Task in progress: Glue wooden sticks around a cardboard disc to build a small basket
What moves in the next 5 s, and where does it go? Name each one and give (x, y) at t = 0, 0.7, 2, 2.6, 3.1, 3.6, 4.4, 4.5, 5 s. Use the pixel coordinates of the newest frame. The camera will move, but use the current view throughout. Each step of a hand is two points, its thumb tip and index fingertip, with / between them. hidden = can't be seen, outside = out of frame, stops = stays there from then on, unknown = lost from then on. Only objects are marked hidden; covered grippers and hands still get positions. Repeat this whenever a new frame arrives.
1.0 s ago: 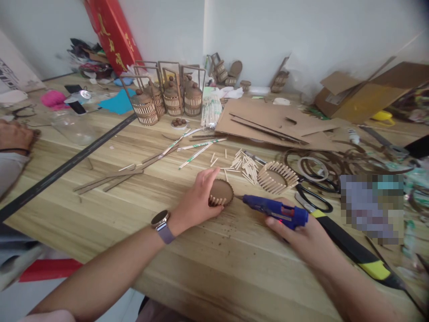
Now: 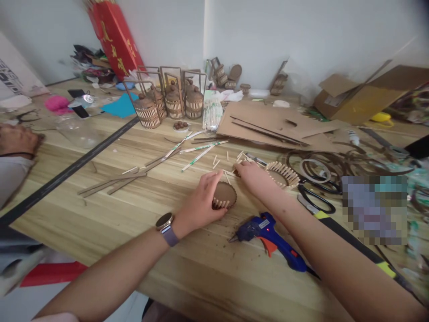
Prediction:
short wooden stick: hidden (247, 182) (229, 205) (229, 206) (229, 206) (231, 207) hidden hidden hidden
left hand: (222, 207)/(225, 170) (223, 209)/(226, 170) (225, 209)/(227, 171) (226, 211)/(227, 171) (227, 214)/(227, 171) (231, 215)/(227, 171) (233, 209)/(227, 171) (234, 210)/(226, 171) (229, 214)/(227, 170)
right hand: (244, 173)/(237, 172) (253, 180)/(244, 179) (233, 206)/(230, 206) (233, 206)/(231, 207) (233, 205)/(233, 208) (238, 208)/(231, 203) (240, 212)/(241, 220) (245, 207)/(248, 217) (274, 240)/(285, 241)

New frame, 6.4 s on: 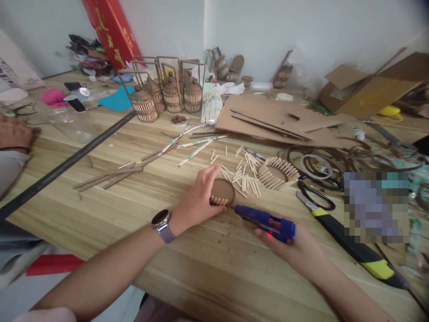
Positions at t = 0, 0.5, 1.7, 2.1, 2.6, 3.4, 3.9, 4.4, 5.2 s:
blue hot glue gun: (267, 222) (264, 222) (264, 221) (270, 218) (266, 238) stops
short wooden stick: hidden hidden hidden hidden hidden (243, 183) (231, 203) (228, 202) (228, 202)
right hand: (255, 228)/(254, 228) (252, 227)/(249, 224) (252, 225)/(249, 223) (256, 222)/(254, 219) (264, 233)/(260, 232) (248, 190)/(242, 194) (237, 199)/(232, 203) (232, 203)/(228, 206) (232, 200)/(229, 204)

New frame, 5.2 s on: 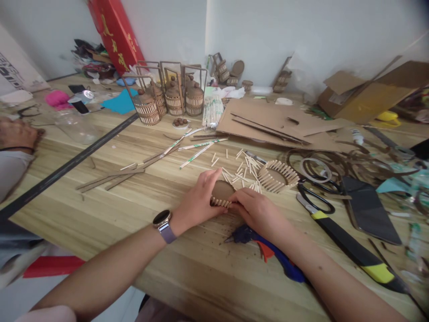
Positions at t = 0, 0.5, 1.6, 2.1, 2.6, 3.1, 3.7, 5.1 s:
blue hot glue gun: (265, 245) (265, 245) (262, 235) (290, 209) (281, 214) (278, 221) (275, 223) (269, 225)
left hand: (226, 211)/(224, 166) (226, 212)/(225, 167) (225, 215)/(224, 166) (221, 211)/(229, 174) (223, 212)/(230, 176) (224, 210)/(230, 179) (222, 210)/(231, 195) (223, 211)/(231, 187)
right hand: (233, 202)/(230, 206) (233, 202)/(230, 207) (270, 252)/(275, 250) (279, 223)/(284, 225) (268, 226)/(267, 228) (265, 229)/(256, 222) (262, 231)/(256, 225) (259, 229)/(262, 235)

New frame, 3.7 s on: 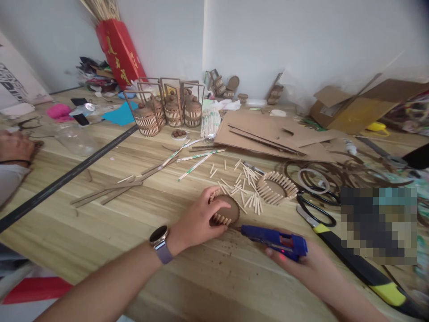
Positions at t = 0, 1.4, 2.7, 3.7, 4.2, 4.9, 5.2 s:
left hand: (222, 224)/(230, 208) (223, 225)/(230, 200) (222, 224)/(230, 199) (223, 225)/(230, 196) stops
right hand: (264, 247)/(257, 241) (261, 246)/(264, 251) (260, 246)/(264, 249) (267, 242)/(261, 237) (263, 244)/(260, 242) stops

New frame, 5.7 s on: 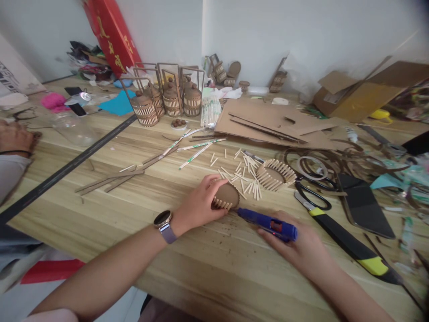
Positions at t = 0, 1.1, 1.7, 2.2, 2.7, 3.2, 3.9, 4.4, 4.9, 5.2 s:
blue hot glue gun: (269, 224) (261, 242) (261, 242) (261, 242) (261, 242) (261, 242) (261, 242) (266, 230) (276, 215) (267, 222)
short wooden stick: hidden (257, 192) (243, 204) (232, 208) (231, 208) (231, 208) hidden hidden hidden hidden
left hand: (224, 210)/(230, 181) (224, 209)/(229, 179) (225, 210)/(229, 178) (225, 210)/(230, 179) (226, 210)/(230, 179) (227, 216)/(231, 179) (218, 208)/(227, 173) (223, 209)/(224, 166) stops
right hand: (261, 226)/(263, 229) (259, 195)/(259, 199) (245, 199)/(243, 201) (236, 207)/(236, 208) (235, 207)/(235, 209) (235, 207)/(235, 209) (260, 227)/(271, 232) (275, 244)/(276, 238) (261, 222)/(259, 223) (256, 229)/(254, 229)

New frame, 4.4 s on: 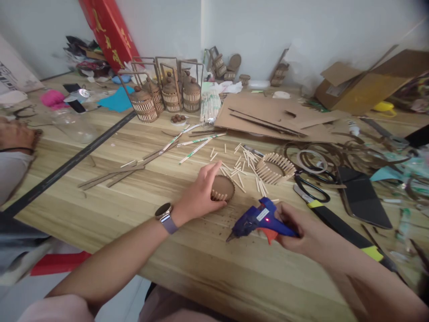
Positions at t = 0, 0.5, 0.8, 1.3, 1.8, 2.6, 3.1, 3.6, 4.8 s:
blue hot glue gun: (264, 222) (274, 206) (266, 214) (262, 215) (261, 215) (261, 216) (271, 219) (258, 234) (258, 234)
right hand: (273, 235)/(274, 229) (259, 214)/(258, 216) (255, 221)/(253, 221) (253, 221)/(251, 220) (252, 221)/(253, 224) (253, 221)/(252, 223) (261, 230)/(263, 232) (266, 215)/(269, 224) (232, 198)/(230, 201)

